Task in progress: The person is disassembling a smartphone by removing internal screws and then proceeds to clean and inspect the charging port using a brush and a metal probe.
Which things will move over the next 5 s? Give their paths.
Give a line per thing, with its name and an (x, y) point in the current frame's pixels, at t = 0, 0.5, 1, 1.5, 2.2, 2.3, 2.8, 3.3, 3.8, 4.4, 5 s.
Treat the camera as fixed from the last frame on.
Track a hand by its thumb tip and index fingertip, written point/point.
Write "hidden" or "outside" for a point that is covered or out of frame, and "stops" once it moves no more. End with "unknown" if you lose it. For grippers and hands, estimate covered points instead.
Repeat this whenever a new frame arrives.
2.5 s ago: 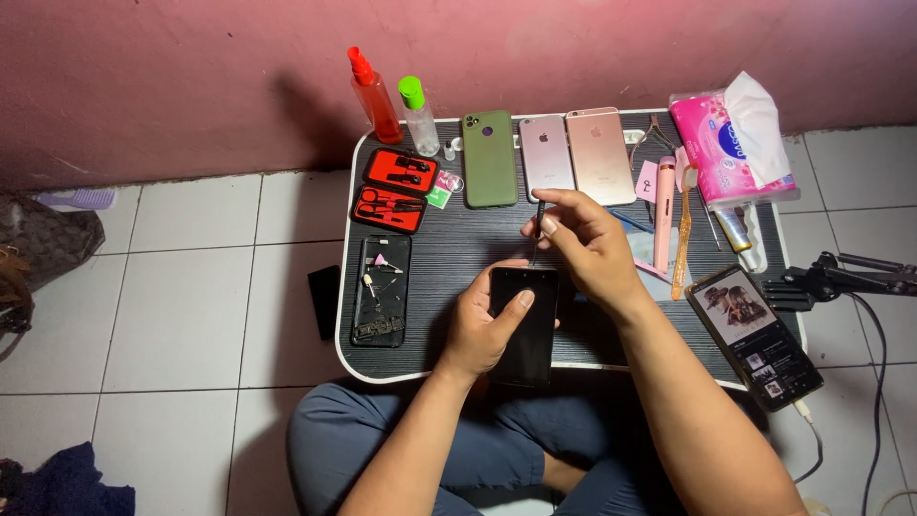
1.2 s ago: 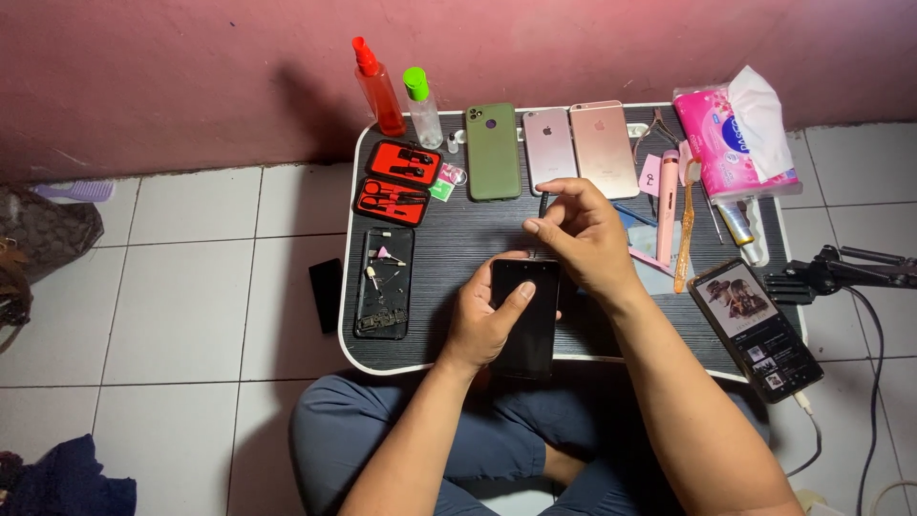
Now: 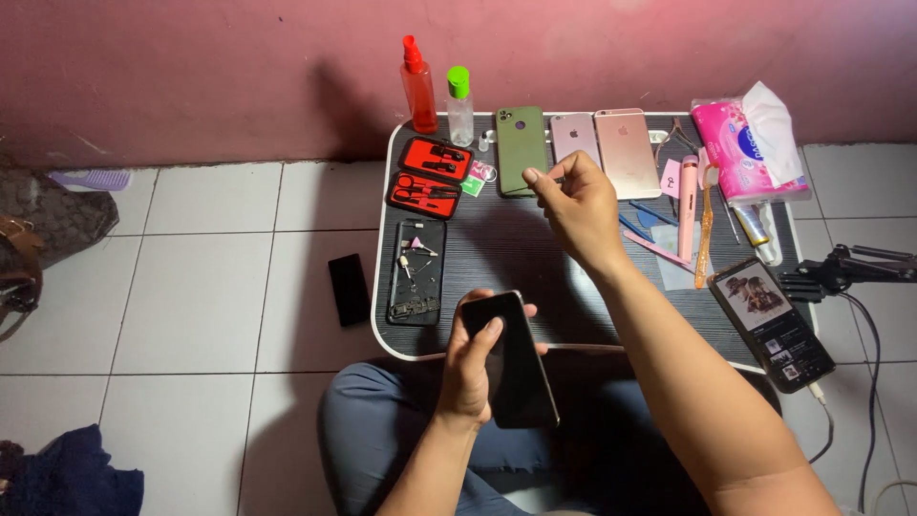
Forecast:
rose-gold smartphone with black screen: (512, 360) (461, 376) (472, 376) (512, 323) (517, 284) (517, 283) (523, 284) (528, 278) (515, 272) (550, 292) (550, 302)
small black-handled metal tool: (529, 186) (467, 178) hidden hidden hidden hidden hidden hidden hidden hidden hidden
blue precision screwdriver: hidden (616, 250) (616, 250) (616, 250) (605, 238) (592, 242) (581, 197) stops
orange toothbrush: (705, 229) (705, 229) (705, 229) (705, 229) (705, 229) (705, 229) (705, 229) (727, 198) (729, 192) (625, 289) (588, 357)
left hand: (497, 317)/(488, 292) (441, 356)/(435, 306) (452, 354)/(447, 307) (497, 294)/(480, 255) (483, 246)/(496, 222) (484, 247)/(497, 222) (506, 251)/(501, 218) (521, 248)/(510, 221) (477, 233)/(492, 213) (564, 309)/(577, 249) (555, 320)/(580, 263)
right hand: (533, 173)/(552, 183) (469, 184)/(469, 176) (445, 199)/(444, 184) (670, 261)/(679, 259) (580, 242)/(591, 268) (581, 229)/(587, 260) (724, 215)/(730, 234) (728, 218)/(729, 232) (746, 218)/(732, 217) (648, 324)/(636, 295) (627, 363)/(597, 353)

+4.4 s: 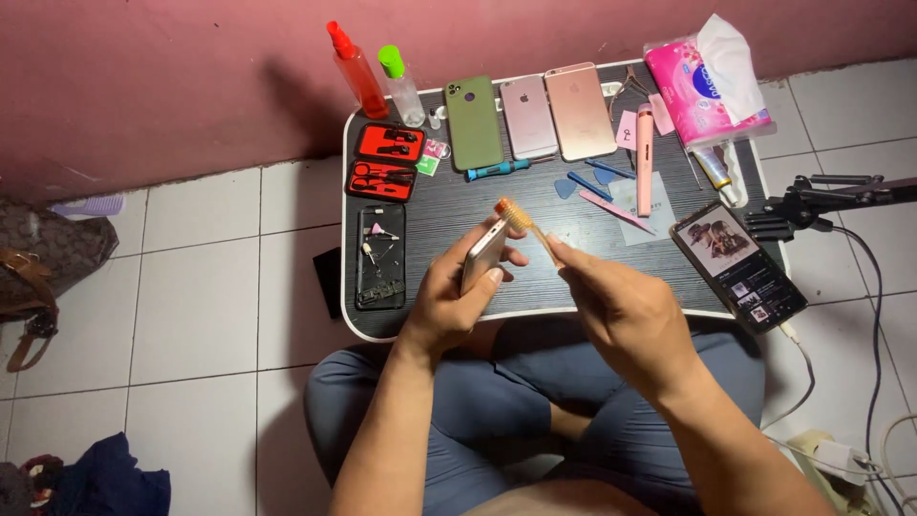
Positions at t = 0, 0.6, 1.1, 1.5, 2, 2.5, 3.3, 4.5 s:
rose-gold smartphone with black screen: (483, 258) (482, 268) (479, 262) (486, 259) (485, 252) (483, 253) (478, 248) (426, 275)
orange toothbrush: (546, 245) (512, 312) (557, 252) (524, 267) (534, 258) (557, 240) (562, 230) (668, 149)
left hand: (499, 273)/(503, 213) (490, 285)/(504, 226) (501, 275)/(513, 235) (512, 261)/(522, 234) (507, 252)/(515, 231) (504, 248)/(510, 231) (497, 245)/(504, 220) (437, 264)/(428, 211)
right hand: (571, 276)/(554, 249) (548, 314)/(515, 308) (578, 267)/(574, 246) (554, 276)/(533, 269) (554, 272)/(537, 263) (567, 256)/(549, 248) (563, 250)/(546, 242) (649, 172)/(660, 177)

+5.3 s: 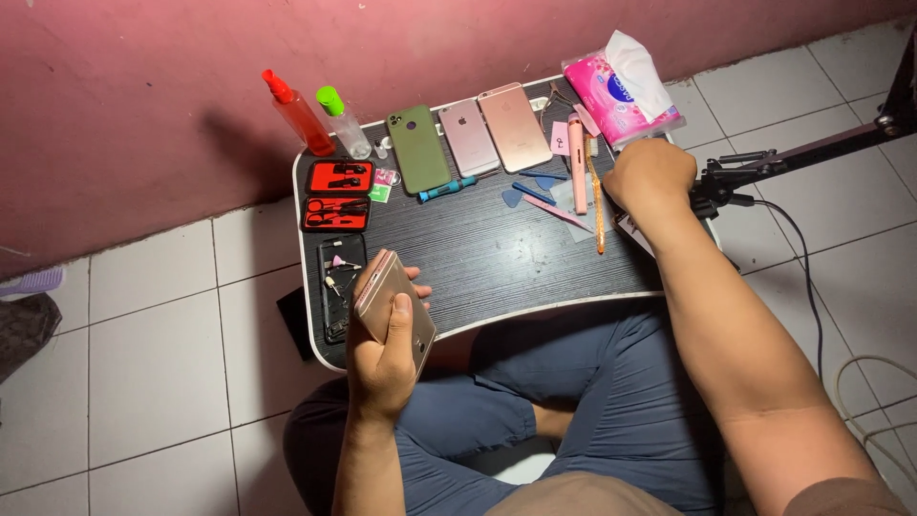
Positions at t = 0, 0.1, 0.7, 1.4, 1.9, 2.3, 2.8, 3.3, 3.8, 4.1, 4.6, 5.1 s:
rose-gold smartphone with black screen: (396, 311) (396, 313) (393, 318) (386, 323) (400, 319) (435, 297) (450, 234) (466, 225) (470, 230) stops
thin metal probe: hidden hidden hidden hidden hidden (569, 167) (593, 162) (542, 202) (545, 212) (544, 212) (545, 213) (544, 199)
left hand: (405, 302)/(393, 256) (401, 300)/(392, 258) (400, 310)/(388, 264) (393, 313)/(381, 267) (425, 320)/(405, 278) (452, 298)/(447, 266) (464, 234)/(453, 202) (484, 221)/(467, 202) (489, 225)/(476, 206) stops
right hand: (623, 176)/(642, 180) (612, 175)/(641, 177) (612, 175)/(640, 170) (616, 154)/(623, 155) (618, 159)/(646, 161) (591, 184)/(582, 164) (582, 173)/(557, 170) (525, 209)/(532, 199) (527, 212)/(526, 213) (527, 211)/(525, 212) (524, 213)/(526, 211) (531, 200)/(525, 203)

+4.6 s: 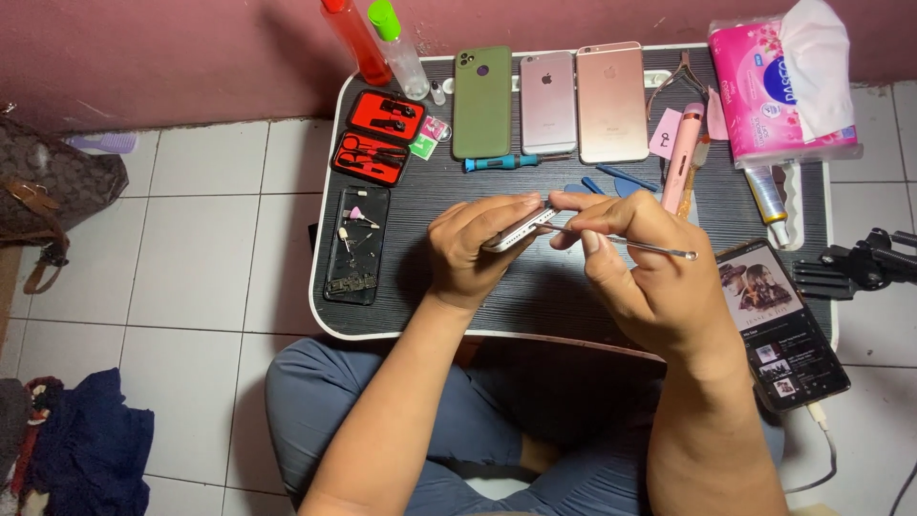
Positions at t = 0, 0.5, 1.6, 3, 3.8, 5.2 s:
thin metal probe: (618, 239) (627, 216) (628, 214) (629, 221) (635, 210) (635, 211)
right hand: (584, 237)/(587, 237) (603, 218)/(594, 219) (602, 219)/(591, 218) (591, 221)/(581, 236) (602, 209)/(587, 218) (601, 213)/(580, 222)

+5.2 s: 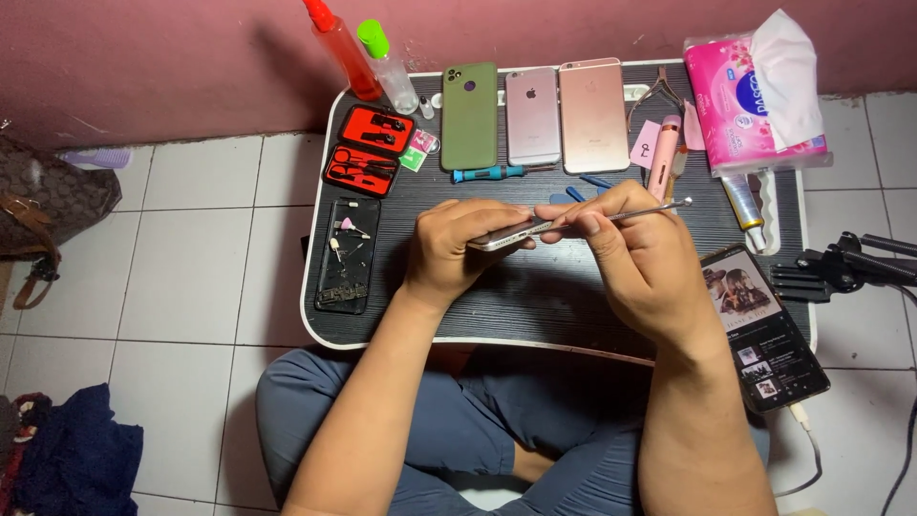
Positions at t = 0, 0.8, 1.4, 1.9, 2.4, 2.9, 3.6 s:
thin metal probe: (616, 218) (594, 244) (586, 254) (576, 261) (592, 248) (584, 263) (589, 256)
right hand: (584, 220)/(564, 229) (555, 257)/(548, 240) (556, 265)/(544, 250) (534, 261)/(541, 243) (549, 254)/(550, 238) (549, 269)/(536, 250) (547, 258)/(551, 243)

